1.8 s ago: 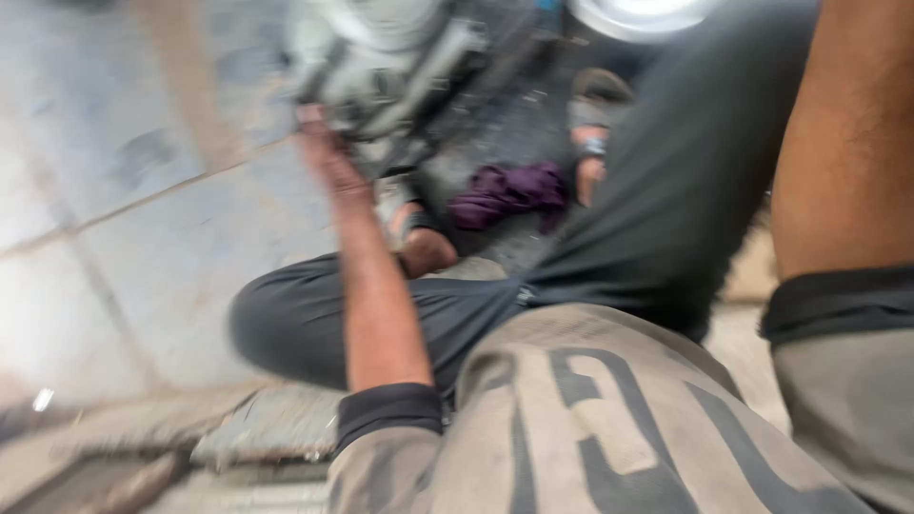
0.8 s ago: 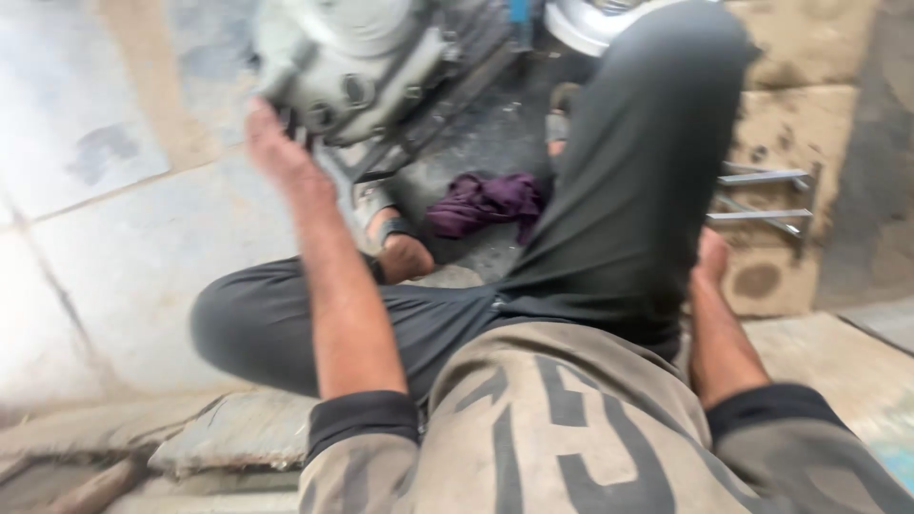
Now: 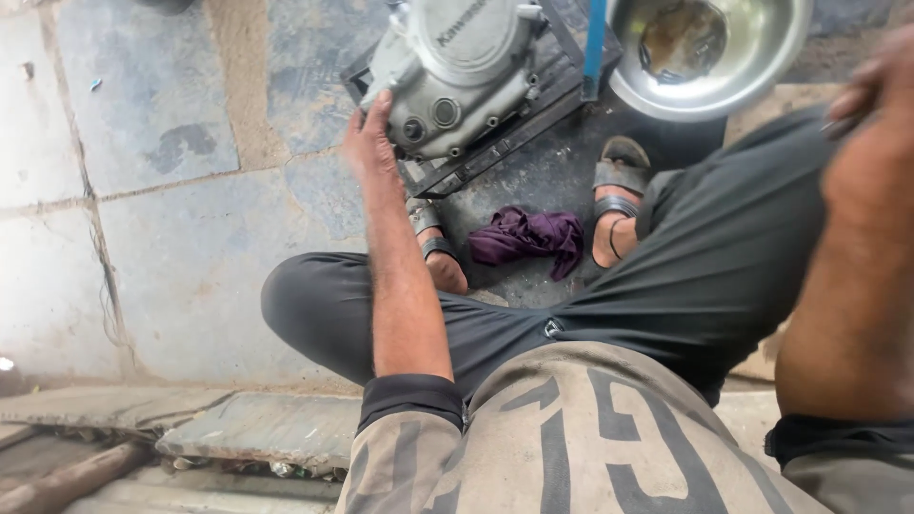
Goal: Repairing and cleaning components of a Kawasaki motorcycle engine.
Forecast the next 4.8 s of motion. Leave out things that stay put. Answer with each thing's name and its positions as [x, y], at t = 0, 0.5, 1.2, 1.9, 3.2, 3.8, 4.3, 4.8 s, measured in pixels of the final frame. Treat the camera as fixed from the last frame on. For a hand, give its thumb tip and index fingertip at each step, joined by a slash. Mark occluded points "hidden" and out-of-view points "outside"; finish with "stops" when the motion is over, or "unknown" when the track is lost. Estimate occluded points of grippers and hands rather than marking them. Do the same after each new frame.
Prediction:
metal T-handle socket wrench: [703, 185] [585, 19] [502, 9] [436, 69] [518, 157] [619, 73] [635, 62] [624, 60]
left hand: [384, 96]/[359, 107] [376, 100]/[372, 98] [380, 99]/[371, 108] [374, 98]/[366, 105] [372, 97]/[371, 95] [378, 97]/[373, 97] [383, 87]/[378, 86] [388, 78]/[390, 76]
right hand: [906, 32]/[889, 30] [614, 62]/[612, 10] [541, 47]/[524, 2] [483, 96]/[456, 60] [540, 165]/[578, 164] [648, 95]/[667, 103] [652, 76]/[690, 72] [641, 71]/[669, 66]

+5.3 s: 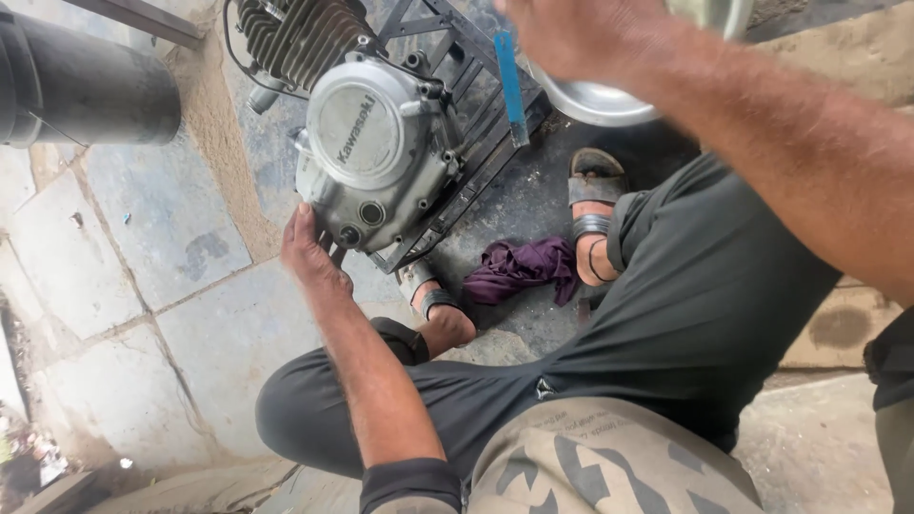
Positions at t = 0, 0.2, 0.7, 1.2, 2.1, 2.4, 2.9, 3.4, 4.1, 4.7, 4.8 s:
metal T-handle socket wrench: [480, 54] [461, 18] [449, 5] [393, 24] [378, 47] [375, 49] [344, 47] [342, 137] [335, 144] [340, 124] [342, 123]
left hand: [303, 208]/[304, 202] [310, 204]/[309, 201] [317, 204]/[315, 200] [317, 204]/[314, 200] [320, 214]/[315, 208] [321, 215]/[317, 211] [326, 213]/[323, 209] [325, 208]/[324, 207] [321, 203]/[320, 205] [301, 211]/[324, 200] [294, 219]/[326, 203]
right hand: [499, 10]/[511, 17] [496, 39]/outside [510, 47]/outside [463, 39]/[403, 4] [449, 57]/[381, 23] [435, 65]/[385, 29] [388, 73]/[340, 15] [376, 147]/[341, 118] [383, 154]/[337, 127] [392, 135]/[346, 113] [388, 137]/[340, 115]

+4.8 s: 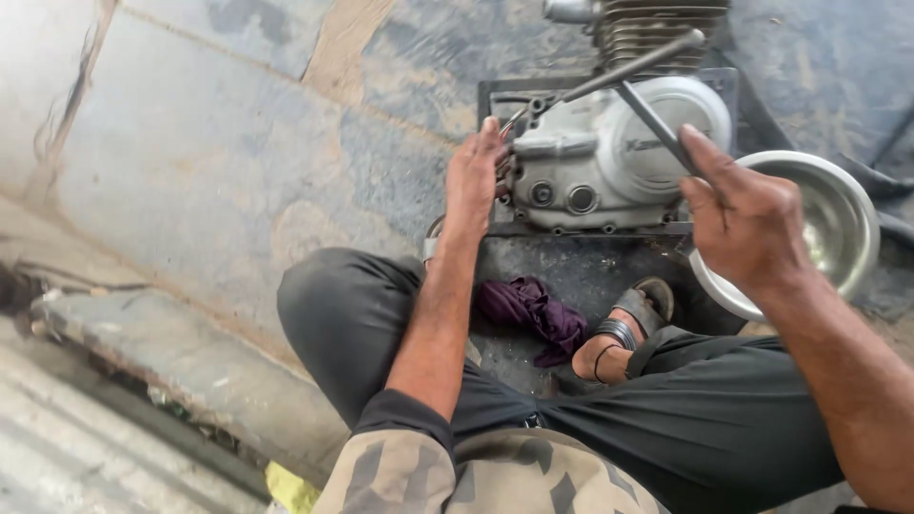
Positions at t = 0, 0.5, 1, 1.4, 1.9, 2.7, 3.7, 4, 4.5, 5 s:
metal T-handle socket wrench: [668, 138] [624, 145] [615, 169] [592, 150] [593, 145] [598, 177] [620, 191] [619, 199] [724, 218] [835, 172]
left hand: [492, 127]/[500, 134] [495, 132]/[510, 137] [472, 122]/[495, 130] [510, 148]/[503, 119] [509, 144]/[491, 113] [501, 121]/[490, 118] [500, 124]/[489, 121] [497, 127]/[497, 126] [514, 142]/[511, 136] [510, 115]/[515, 116]
right hand: [681, 185]/[680, 135] [649, 179]/[640, 132] [647, 197]/[631, 160] [627, 182]/[607, 149] [628, 175]/[608, 141] [638, 201]/[612, 172] [656, 202]/[621, 186] [645, 208]/[611, 190] [749, 218]/[754, 201] [826, 199]/[834, 193]

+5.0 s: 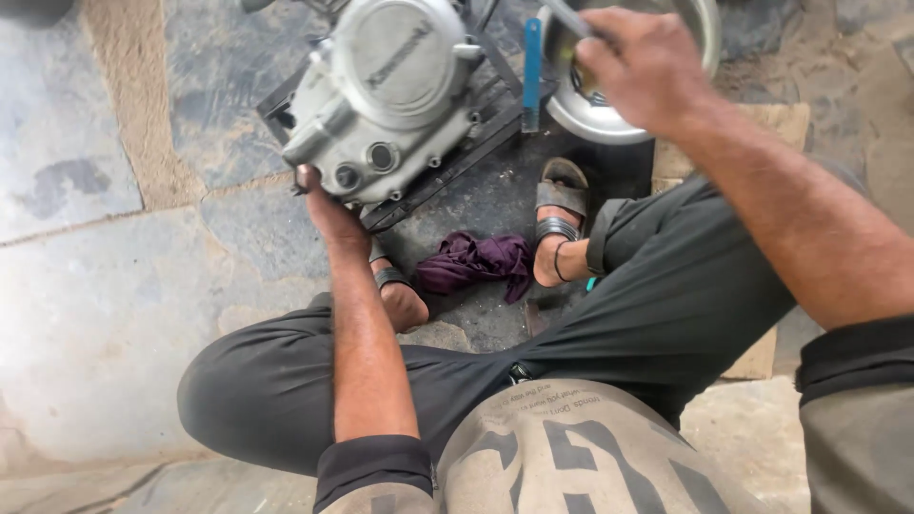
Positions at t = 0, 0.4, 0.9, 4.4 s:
metal T-handle socket wrench: [578, 24] [548, 18] [519, 39] hidden
left hand: [308, 171]/[323, 159] [296, 170]/[315, 158] [296, 171]/[317, 154] [508, 182]/[515, 179]
right hand: [589, 52]/[594, 41] [570, 61]/[566, 4] [564, 78]/[540, 30] unknown

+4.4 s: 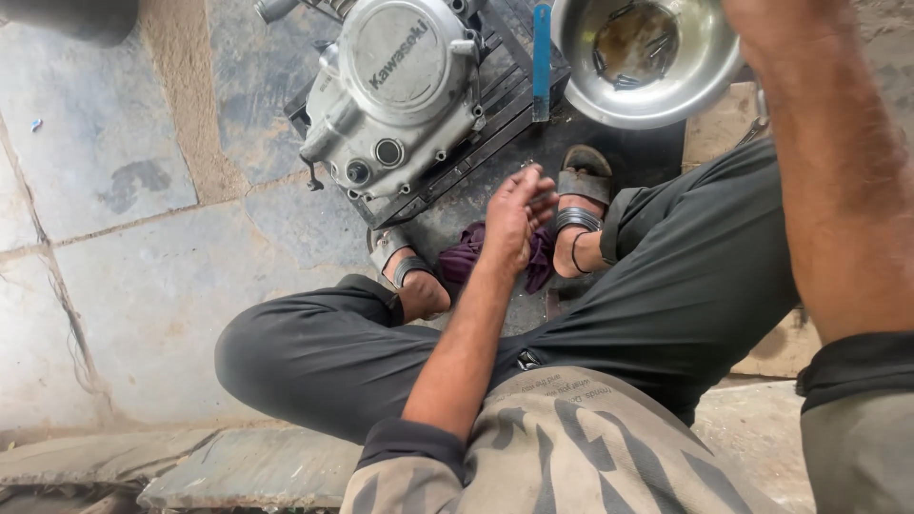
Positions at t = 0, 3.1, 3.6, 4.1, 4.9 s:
metal T-handle socket wrench: hidden [463, 191] [598, 70] [650, 241] [682, 344]

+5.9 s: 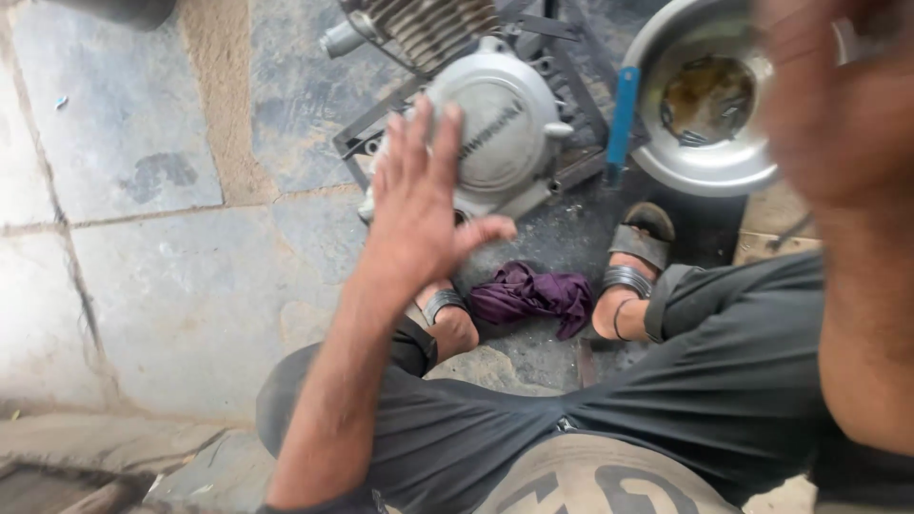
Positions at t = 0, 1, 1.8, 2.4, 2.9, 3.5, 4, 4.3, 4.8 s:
left hand: [515, 236]/[449, 102] [495, 305]/[483, 202] [503, 314]/[493, 212] [513, 236]/[464, 143] [514, 195]/[436, 122] [530, 236]/[451, 111] [527, 234]/[450, 105] [528, 234]/[449, 105] [525, 244]/[447, 116]
right hand: [813, 59]/[833, 32] [545, 123]/[564, 82] [571, 16]/[535, 34] [547, 66]/[527, 62] [538, 62]/[535, 72] [538, 60]/[536, 67] [529, 69]/[533, 76] [521, 69]/[525, 76] [518, 75]/[525, 76]

